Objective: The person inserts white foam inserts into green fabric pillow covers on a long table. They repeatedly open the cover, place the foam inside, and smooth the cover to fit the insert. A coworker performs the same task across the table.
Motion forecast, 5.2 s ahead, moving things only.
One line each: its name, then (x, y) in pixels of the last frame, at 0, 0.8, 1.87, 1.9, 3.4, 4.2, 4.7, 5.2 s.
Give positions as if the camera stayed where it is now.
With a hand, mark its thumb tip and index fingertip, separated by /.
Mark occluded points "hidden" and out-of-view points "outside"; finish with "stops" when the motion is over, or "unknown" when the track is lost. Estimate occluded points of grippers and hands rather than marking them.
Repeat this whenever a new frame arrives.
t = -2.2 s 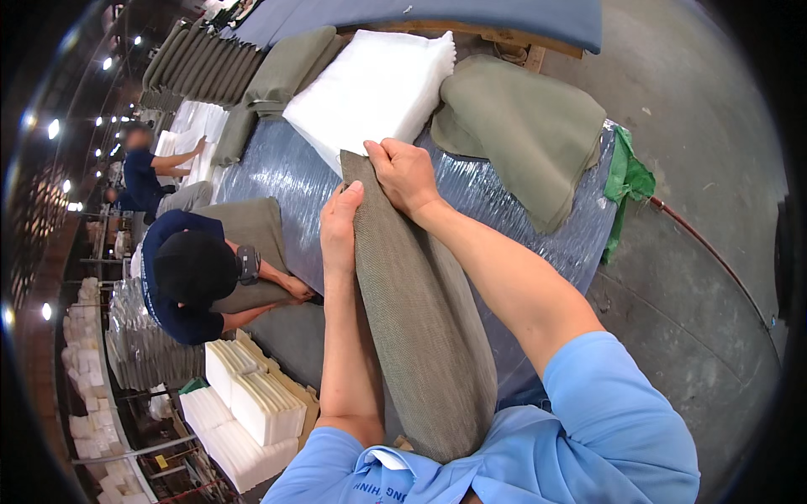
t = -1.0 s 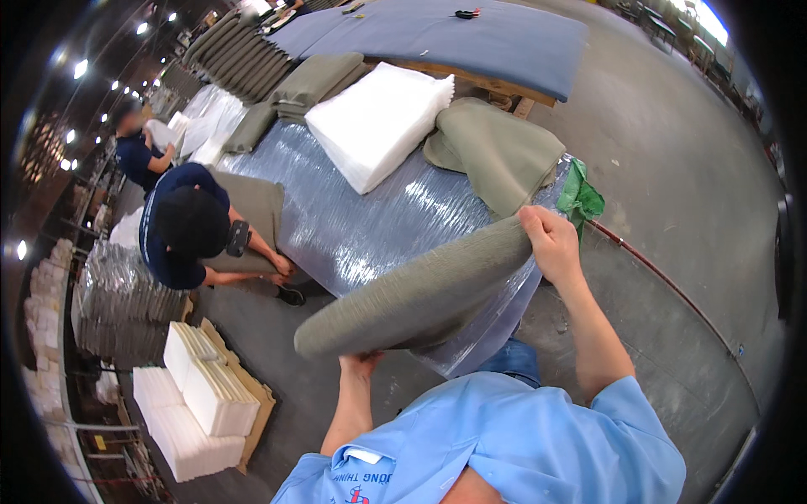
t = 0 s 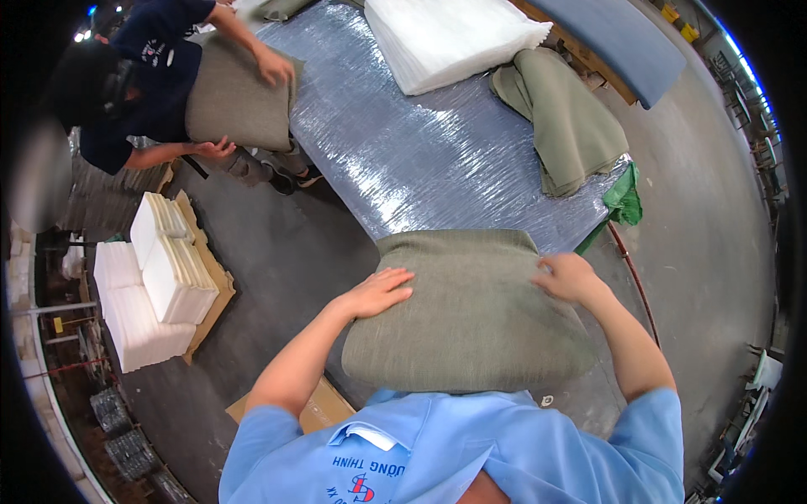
green fabric-covered cushion: (464, 312) (459, 319) (460, 307) (459, 308) (471, 312) (489, 280) (479, 278) (477, 269)
left hand: (410, 292)/(411, 273) (444, 234)/(446, 227) (450, 235)/(443, 234) (450, 235)/(442, 234) (387, 292)/(378, 288) (323, 264)/(357, 262) (315, 253)/(359, 246) (316, 244)/(364, 238)
right hand: (536, 281)/(543, 267) (480, 250)/(484, 241) (468, 224)/(473, 230) (465, 226)/(470, 234) (540, 284)/(552, 278) (617, 273)/(584, 276) (627, 261)/(589, 262) (627, 250)/(592, 251)

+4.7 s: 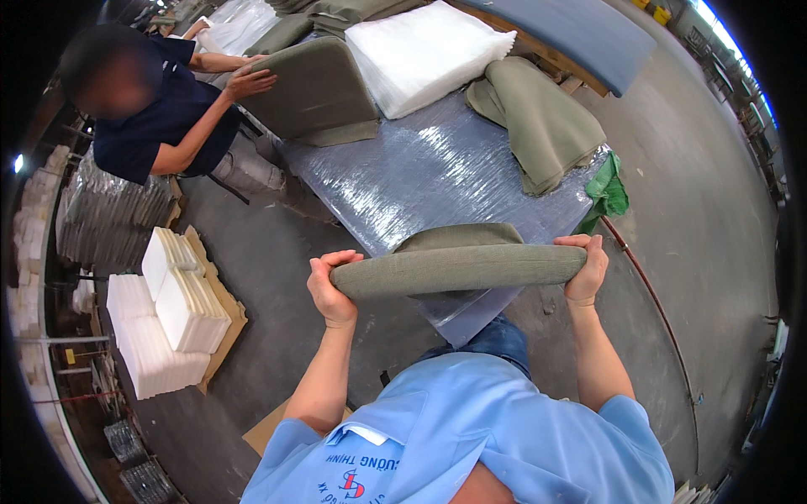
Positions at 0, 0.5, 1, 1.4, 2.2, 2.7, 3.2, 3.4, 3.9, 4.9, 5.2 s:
green fabric-covered cushion: (456, 268) (454, 262) (454, 263) (466, 262) (506, 202) (563, 233) (518, 173) (509, 180) (501, 202) (457, 208) (450, 205)
left hand: (310, 261)/(349, 254) (310, 253)/(353, 247) (313, 261)/(355, 250) (318, 249)/(362, 239) (498, 227)/(463, 174) (539, 331)/(532, 218) (523, 278)/(512, 202) (516, 281)/(497, 208) (491, 259)/(477, 189) (441, 263)/(428, 215) (438, 270)/(423, 220)
right hand: (600, 235)/(564, 243) (599, 225)/(566, 233) (596, 226)/(568, 235) (603, 233)/(576, 239) (551, 222)/(552, 210) (600, 231)/(598, 207) (586, 191)/(555, 147) (576, 194)/(535, 153) (545, 192)/(526, 152) (496, 229)/(481, 188) (488, 235)/(477, 191)

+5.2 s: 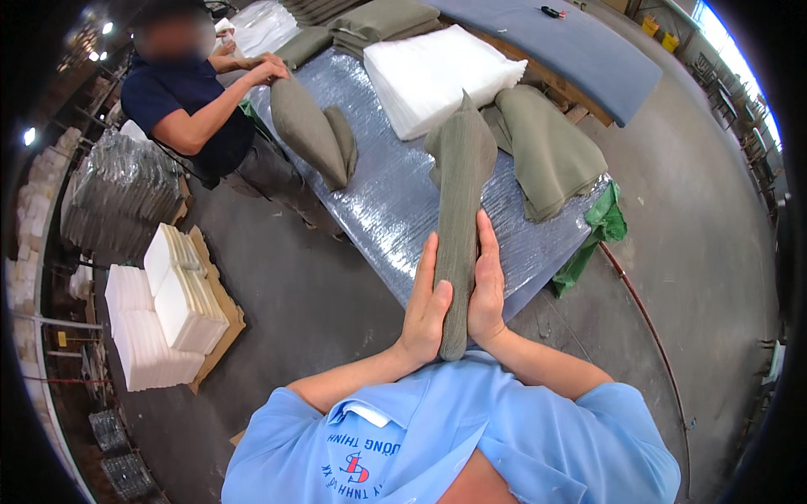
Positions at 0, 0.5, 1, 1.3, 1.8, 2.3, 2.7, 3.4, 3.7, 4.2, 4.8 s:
green fabric-covered cushion: (459, 224) (451, 210) (446, 207) (442, 191) (451, 195) (448, 197) (444, 194) (443, 191) (443, 176) (444, 172) (458, 171)
left hand: (445, 284)/(432, 237) (451, 277)/(423, 216) (453, 226)/(427, 180) (457, 241)/(439, 182) (496, 316)/(507, 272) (494, 312)/(502, 273) (492, 307)/(499, 273) (483, 289)/(497, 267) (489, 260)/(503, 236) (488, 249)/(499, 226) (496, 254)/(518, 225)
right hand: (491, 253)/(484, 213) (470, 240)/(472, 204) (469, 199)/(471, 173) (454, 198)/(458, 172) (421, 128)/(435, 89) (421, 134)/(432, 95) (420, 132)/(433, 103) (412, 125)/(424, 112) stops

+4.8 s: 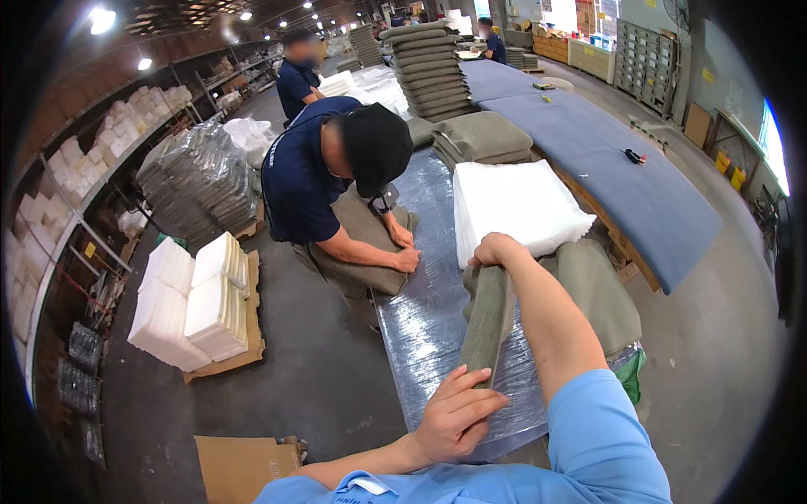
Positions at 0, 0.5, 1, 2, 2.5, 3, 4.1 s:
green fabric-covered cushion: (485, 330) (498, 335) (485, 355) (475, 359) (472, 362) (481, 357) (476, 355)
left hand: (480, 415)/(504, 400) (503, 425)/(525, 406) (490, 380)/(495, 328) (480, 262)/(482, 254) (484, 247)/(495, 259) (505, 257)/(507, 271) (490, 242)/(491, 248)
right hand: (471, 265)/(484, 256) (480, 264)/(493, 251) (525, 241)/(522, 240) (511, 283)/(521, 268) (509, 236)/(504, 257) (509, 229)/(514, 252) (508, 264)/(495, 270)

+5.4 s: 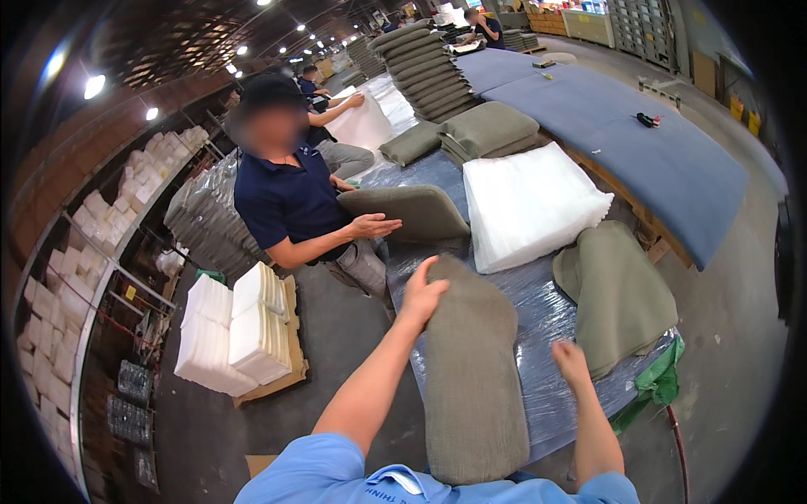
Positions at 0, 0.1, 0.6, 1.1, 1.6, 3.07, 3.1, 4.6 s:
green fabric-covered cushion: (473, 372) (451, 391) (479, 408) (461, 394) (440, 412) (467, 394) (466, 395) (478, 394)
left hand: (446, 281)/(437, 257) (393, 309)/(384, 290) (408, 426)/(418, 428) (439, 416)/(455, 410) (434, 426)/(415, 382) (452, 274)/(453, 277) (450, 271)/(451, 275) (503, 302)/(466, 265)
right hand: (551, 345)/(552, 345) (547, 401)/(546, 400) (591, 325)/(571, 342) (439, 387)/(451, 388) (453, 336)/(459, 317) (479, 287)/(466, 297) (477, 288)/(466, 301) (474, 256)/(484, 273)

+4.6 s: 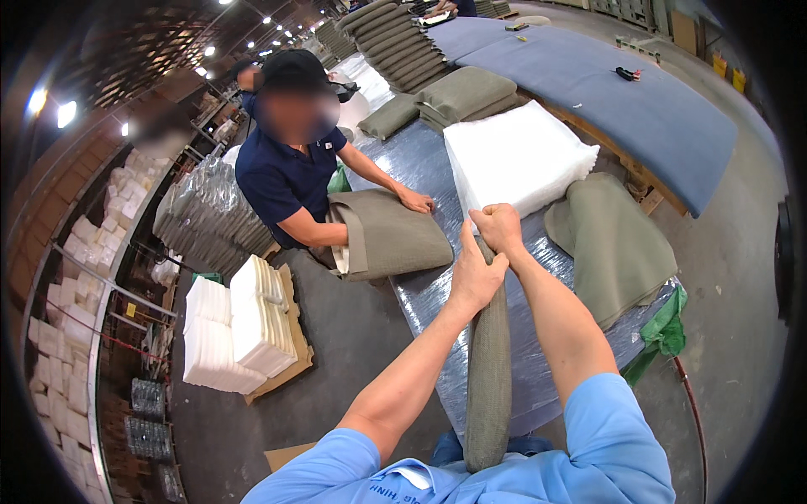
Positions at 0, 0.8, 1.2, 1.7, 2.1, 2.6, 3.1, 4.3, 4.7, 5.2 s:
green fabric-covered cushion: (489, 353) (451, 366) (475, 396) (480, 409) (499, 426) (509, 428) (518, 435) (508, 438) (514, 442) (506, 443)
left hand: (505, 254)/(464, 219) (341, 321)/(337, 313) (380, 413)/(394, 407) (376, 396)/(401, 390) (406, 435)/(415, 418) (443, 427)/(430, 433) (448, 409)/(430, 416) (451, 428)/(427, 428) (453, 402)/(438, 415) (484, 384)/(476, 365)
right hand: (472, 210)/(484, 228) (567, 348)/(549, 347) (605, 294)/(580, 313) (598, 340)/(584, 353) (603, 387)/(586, 382) (555, 411)/(578, 403) (557, 387)/(581, 397) (551, 407)/(581, 408) (550, 386)/(576, 390) (531, 364)/(536, 356)

